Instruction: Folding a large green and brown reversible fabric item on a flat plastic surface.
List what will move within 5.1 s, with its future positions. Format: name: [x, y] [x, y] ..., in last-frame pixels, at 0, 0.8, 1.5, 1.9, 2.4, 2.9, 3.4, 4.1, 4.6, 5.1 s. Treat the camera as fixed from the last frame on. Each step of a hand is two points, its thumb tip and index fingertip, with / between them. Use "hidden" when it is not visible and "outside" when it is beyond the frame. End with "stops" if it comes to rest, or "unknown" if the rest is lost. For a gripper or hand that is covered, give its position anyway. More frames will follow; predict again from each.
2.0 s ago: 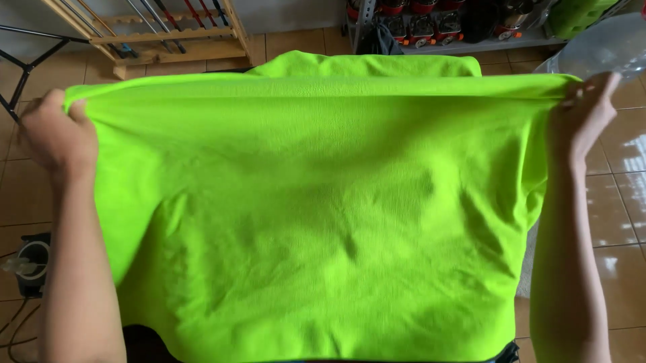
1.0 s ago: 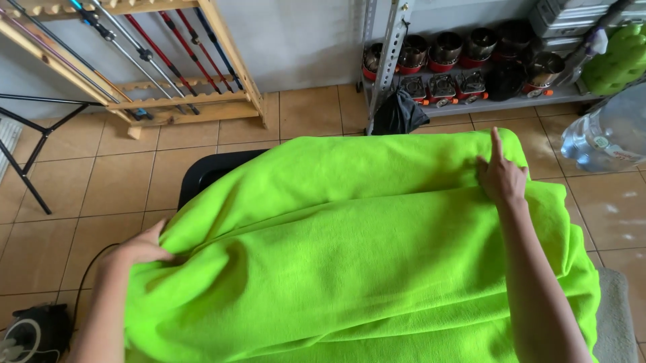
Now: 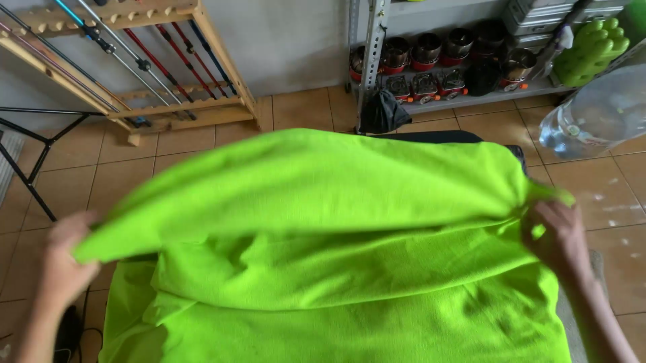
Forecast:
green and brown reversible sleeping bag: [328, 257] [323, 297] [335, 307] [323, 316] [296, 285] [310, 177] [319, 264] [317, 313] outside outside
left hand: [95, 247]/[98, 226] [180, 249]/[178, 230] [179, 323]/[175, 292] outside/[133, 345] [147, 263]/[136, 252] [33, 47]/[39, 34] [89, 222]/[84, 209] outside outside outside
right hand: [527, 220]/[525, 213] [482, 254]/[484, 257] [484, 328]/[485, 291] outside [470, 343]/[459, 291] [478, 109]/[477, 100] [519, 201]/[520, 182] outside/[534, 341] outside outside

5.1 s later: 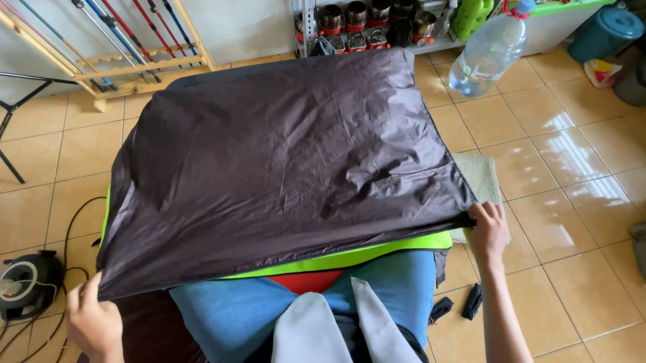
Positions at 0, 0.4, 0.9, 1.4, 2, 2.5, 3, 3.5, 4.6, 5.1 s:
green and brown reversible sleeping bag: [283, 176] [284, 184] [265, 178] [220, 173] [204, 170] [202, 173] [195, 176] [202, 170] [267, 174] [259, 182]
left hand: [96, 306]/[101, 274] [139, 310]/[152, 288] [146, 249]/[145, 241] [122, 254]/[120, 257] [113, 272]/[109, 288] [135, 186]/[145, 199] [140, 196]/[141, 185] [102, 202]/[115, 206] [160, 241]/[126, 212] [156, 190]/[140, 175]
right hand: [475, 221]/[470, 218] [466, 233]/[449, 221] [243, 184]/[237, 169] [226, 165]/[227, 161] [150, 170]/[151, 171] [157, 168]/[154, 173] [123, 169]/[139, 154] [176, 208]/[166, 203] [234, 224]/[216, 218] [338, 127]/[320, 128]

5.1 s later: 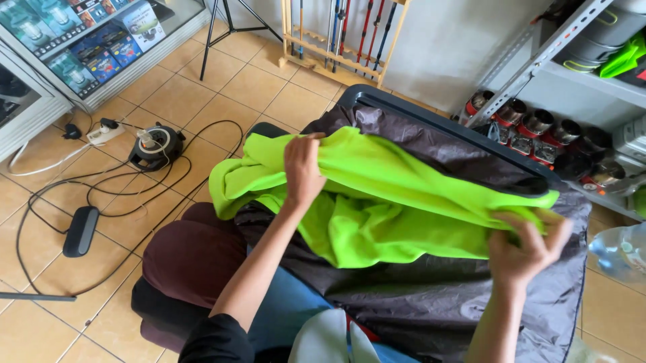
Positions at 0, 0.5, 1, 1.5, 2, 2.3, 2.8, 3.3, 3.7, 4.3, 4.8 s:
green and brown reversible sleeping bag: [404, 217] [412, 232] [414, 239] [415, 243] [418, 241] [419, 242] [418, 238] [422, 240] [417, 238] [414, 236] [425, 244]
left hand: [316, 162]/[321, 146] [339, 252]/[338, 246] [352, 246]/[350, 236] [360, 216]/[366, 192] [354, 166]/[353, 150] [386, 314]/[397, 287] [343, 216]/[331, 194] [416, 287]/[420, 283] [420, 285]/[432, 284] [398, 267]/[414, 248] [389, 269]/[395, 235]
right hand: [512, 224]/[498, 215] [461, 289]/[466, 276] [375, 256]/[384, 247] [486, 230]/[480, 228] [560, 225]/[572, 224] [488, 255]/[500, 244] [431, 265]/[484, 254] [503, 253]/[509, 240] [490, 269]/[509, 263] [425, 312]/[428, 294] [432, 303]/[432, 283]

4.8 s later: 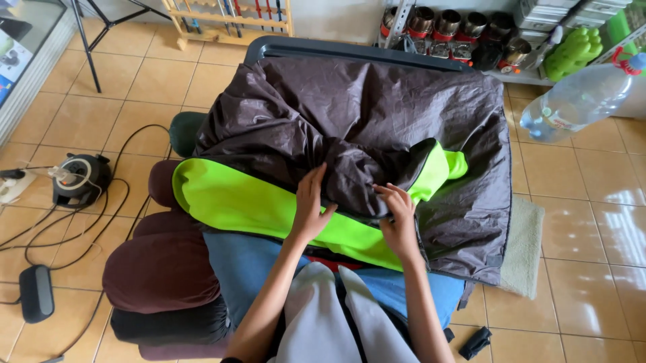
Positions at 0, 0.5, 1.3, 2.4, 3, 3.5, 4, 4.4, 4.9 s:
left hand: [336, 202]/[328, 168] [351, 206]/[352, 194] [355, 208]/[358, 196] [302, 152]/[301, 148] [359, 158]/[360, 154] [301, 141]/[304, 140] [295, 154]/[302, 145] [333, 165]/[333, 162] [286, 195]/[292, 191]
right hand: [381, 217]/[375, 199] [393, 207]/[398, 185] [364, 206]/[365, 193] [407, 163]/[407, 163] [388, 158]/[392, 162] [386, 160]/[388, 165] [365, 165]/[367, 168] [362, 166]/[362, 170] [344, 200]/[347, 195]

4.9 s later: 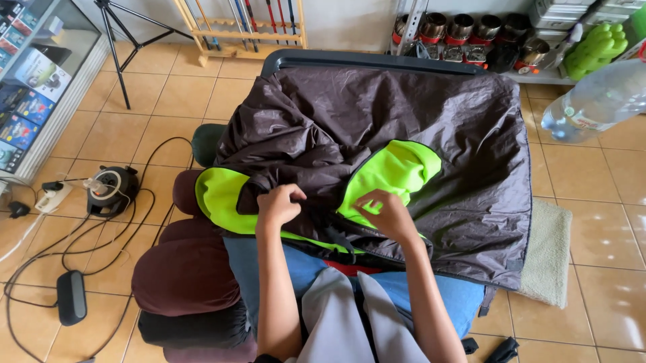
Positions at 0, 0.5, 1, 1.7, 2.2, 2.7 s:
left hand: [301, 203]/[307, 199] [326, 204]/[332, 204] [331, 207]/[332, 204] [348, 187]/[354, 182] [373, 192]/[378, 191] [323, 171]/[333, 172]
right hand: [357, 207]/[360, 202] [369, 198]/[373, 189] [445, 194]/[442, 186] [490, 217]/[498, 210] [393, 200]/[399, 200] [385, 189]/[389, 193]

